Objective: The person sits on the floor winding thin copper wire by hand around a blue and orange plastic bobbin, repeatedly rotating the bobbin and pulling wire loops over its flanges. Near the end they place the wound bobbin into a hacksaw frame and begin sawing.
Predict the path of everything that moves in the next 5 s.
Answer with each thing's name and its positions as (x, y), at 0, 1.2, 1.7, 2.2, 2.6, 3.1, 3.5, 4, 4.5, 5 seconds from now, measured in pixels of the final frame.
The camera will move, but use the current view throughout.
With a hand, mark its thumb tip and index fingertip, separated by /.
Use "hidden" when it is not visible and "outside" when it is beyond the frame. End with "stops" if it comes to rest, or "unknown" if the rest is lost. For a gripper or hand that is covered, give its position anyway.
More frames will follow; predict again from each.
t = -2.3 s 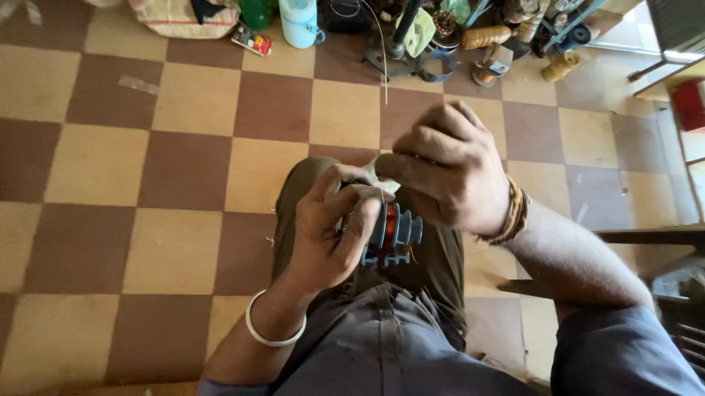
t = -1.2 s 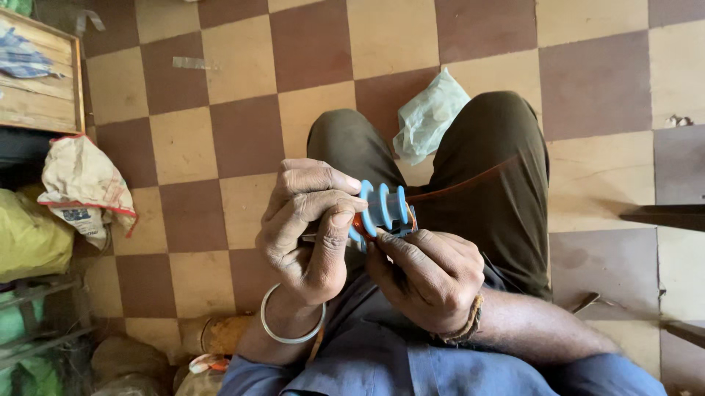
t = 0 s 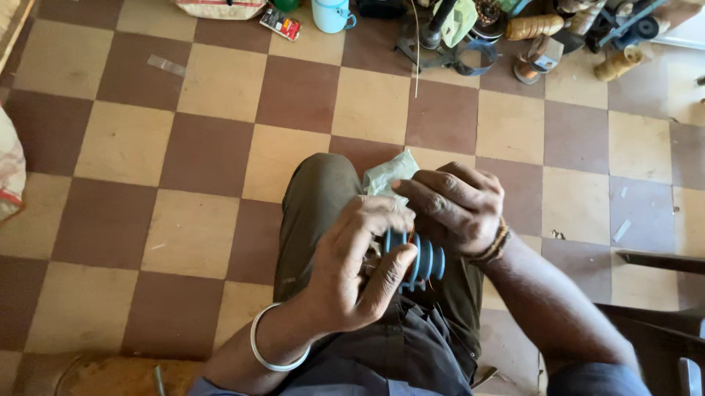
blue stepped plastic bobbin with copper windings: (408, 260) (373, 258) (373, 270) (380, 271) (389, 278) (394, 274) (373, 271) (374, 264) stops
left hand: (409, 244)/(402, 228) (345, 217)/(356, 214) (346, 227)/(357, 231) (353, 229)/(362, 226) (358, 235)/(372, 234) (363, 232)/(374, 233) (339, 224)/(354, 227) stops
right hand: (401, 201)/(395, 177) (382, 273)/(367, 260) (387, 218)/(379, 188) (397, 211)/(377, 184) (431, 173)/(411, 159) (413, 177)/(407, 156) (430, 260)/(419, 251) (424, 238)/(423, 234) (414, 255)/(405, 244) (417, 251)/(407, 244)

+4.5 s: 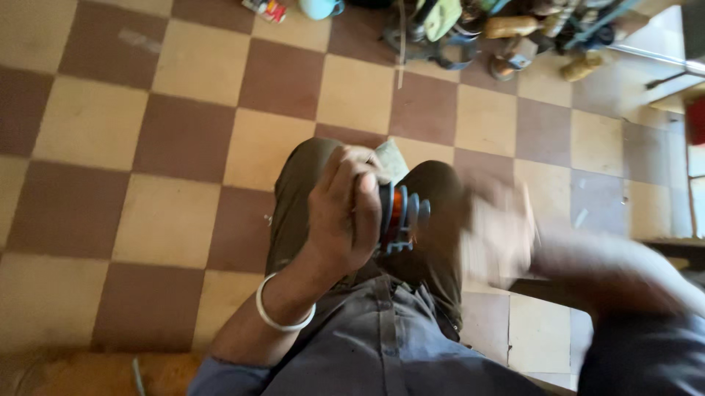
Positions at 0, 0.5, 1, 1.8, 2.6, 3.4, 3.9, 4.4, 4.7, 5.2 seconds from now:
blue stepped plastic bobbin with copper windings: (397, 216) (397, 217) (402, 221) (382, 217) (410, 227) (395, 223) (400, 224) (399, 208) (384, 189) (371, 193)
left hand: (365, 176)/(377, 180) (366, 176)/(375, 180) (375, 181)/(384, 186) (351, 174)/(359, 174) (380, 185)/(391, 185) (361, 182)/(373, 182) (372, 178)/(379, 184) (375, 168)/(371, 175) (364, 140)/(359, 149) (346, 153)/(347, 161)
right hand: (423, 220)/(417, 207) (425, 216)/(417, 208) (434, 204)/(426, 199) (396, 298)/(382, 292) (388, 159)/(388, 144) (421, 181)/(408, 175) (340, 211)/(332, 199) (373, 275)/(370, 263) (382, 319)/(381, 298) (422, 313)/(408, 268)

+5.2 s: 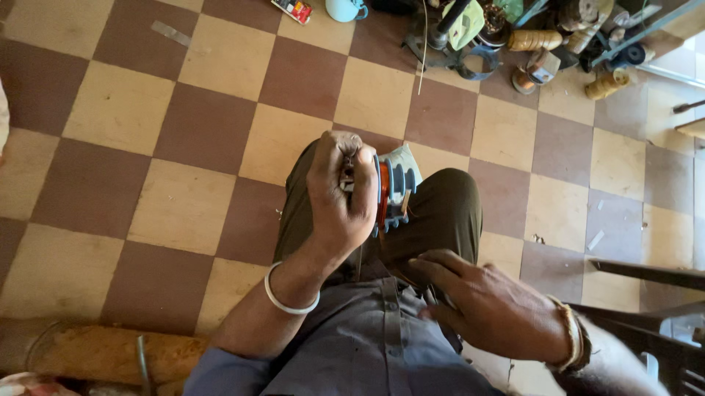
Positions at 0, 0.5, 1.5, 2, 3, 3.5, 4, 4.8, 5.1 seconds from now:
blue stepped plastic bobbin with copper windings: (384, 190) (378, 194) (399, 195) (405, 186) (389, 218) (386, 218) (386, 214) (394, 219) (373, 206)
left hand: (364, 150)/(364, 158) (357, 157)/(358, 162) (383, 165)/(379, 169) (370, 153)/(379, 137) (347, 185)/(361, 173) (343, 187)/(356, 175) (347, 182)/(359, 174) (353, 188)/(366, 181) (356, 165)/(366, 157)
right hand: (425, 311)/(415, 266) (582, 328)/(613, 260) (373, 209)/(371, 199) (388, 296)/(381, 282) (376, 207)/(371, 195) (381, 219)/(377, 200) (376, 196)/(372, 194) (422, 194)/(409, 188) (372, 239)/(366, 223)

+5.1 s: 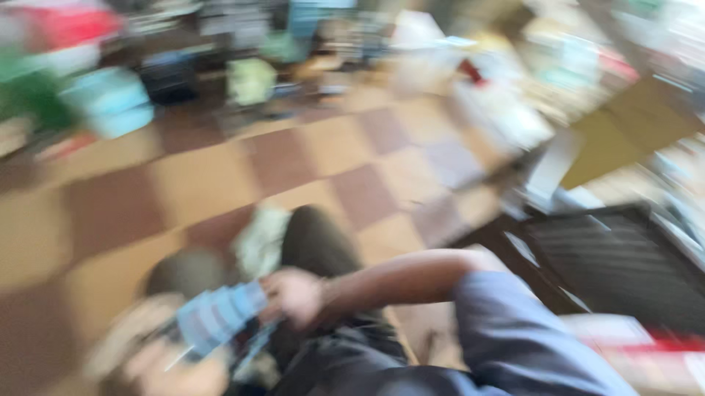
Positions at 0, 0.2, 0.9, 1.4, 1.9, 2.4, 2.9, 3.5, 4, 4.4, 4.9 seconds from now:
blue stepped plastic bobbin with copper windings: (218, 317) (245, 305) (245, 311) (217, 332) (249, 332) (243, 337) (243, 340) (236, 340) (239, 339) (243, 333) (237, 338)
left hand: (171, 298)/(183, 278) (235, 245)/(241, 232) (193, 326)/(211, 298) (165, 336)/(189, 304) (195, 333)/(199, 296) (184, 343)/(194, 309) (176, 343)/(193, 313) (174, 345)/(190, 314) (181, 337)/(193, 317) (182, 334)/(197, 311) (175, 345)/(190, 307)
right hand: (266, 322)/(251, 312) (273, 339)/(256, 330) (289, 335)/(285, 319) (268, 361)/(270, 356) (204, 217)/(193, 221) (189, 221)/(181, 229) (210, 207)/(184, 216) (213, 238)/(190, 225) (221, 245)/(197, 234) (246, 233)/(227, 227) (240, 234)/(218, 231)

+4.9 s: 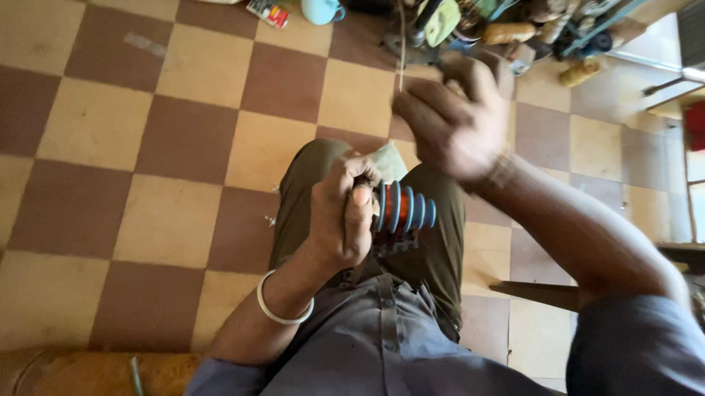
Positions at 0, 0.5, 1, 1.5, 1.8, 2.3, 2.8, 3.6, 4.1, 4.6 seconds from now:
blue stepped plastic bobbin with copper windings: (402, 216) (396, 218) (398, 220) (396, 217) (377, 207) (378, 211) (387, 218) (374, 214) stops
left hand: (363, 188)/(377, 169) (357, 187)/(371, 180) (363, 193)/(377, 176) (359, 184)/(369, 181) (337, 177)/(351, 169) (343, 181)/(354, 173) (349, 192)/(363, 181) (335, 185)/(347, 174) (335, 187)/(348, 175) (334, 189)/(358, 169)
right hand: (423, 140)/(411, 126) (420, 115)/(417, 113) (424, 163)/(425, 144) (421, 175)/(411, 156) (371, 274)/(355, 265) (361, 215)/(354, 198) (359, 154)/(357, 147) (379, 273)/(372, 266) (388, 299)/(377, 290) (364, 238)/(357, 235)

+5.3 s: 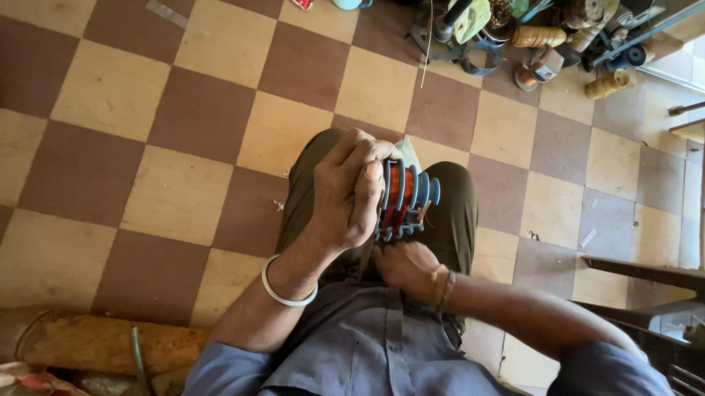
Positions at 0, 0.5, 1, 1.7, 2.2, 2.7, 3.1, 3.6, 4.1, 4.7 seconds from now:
blue stepped plastic bobbin with copper windings: (404, 197) (411, 183) (416, 190) (396, 198) (391, 198) (398, 200) (416, 212) (412, 199) (401, 197) (397, 197)
thin copper wire strand: (372, 246) (387, 264) hidden hidden (374, 248) (378, 251) (381, 255) (386, 260) (380, 258) (374, 256)
left hand: (376, 160)/(395, 154) (384, 140)/(403, 141) (392, 150)/(409, 147) (365, 163)/(387, 157) (359, 164)/(369, 144) (360, 164)/(370, 149) (383, 177)/(394, 164) (385, 164)/(406, 156) (368, 164)/(379, 146) (364, 164)/(373, 145)
right hand: (383, 264)/(382, 253) (396, 346)/(400, 331) (467, 180)/(467, 180) (396, 277)/(395, 271) (388, 291)/(372, 280) (377, 263)/(367, 257) (388, 151)/(385, 149) (409, 309)/(395, 293) (378, 251)/(370, 248) (377, 287)/(368, 279)

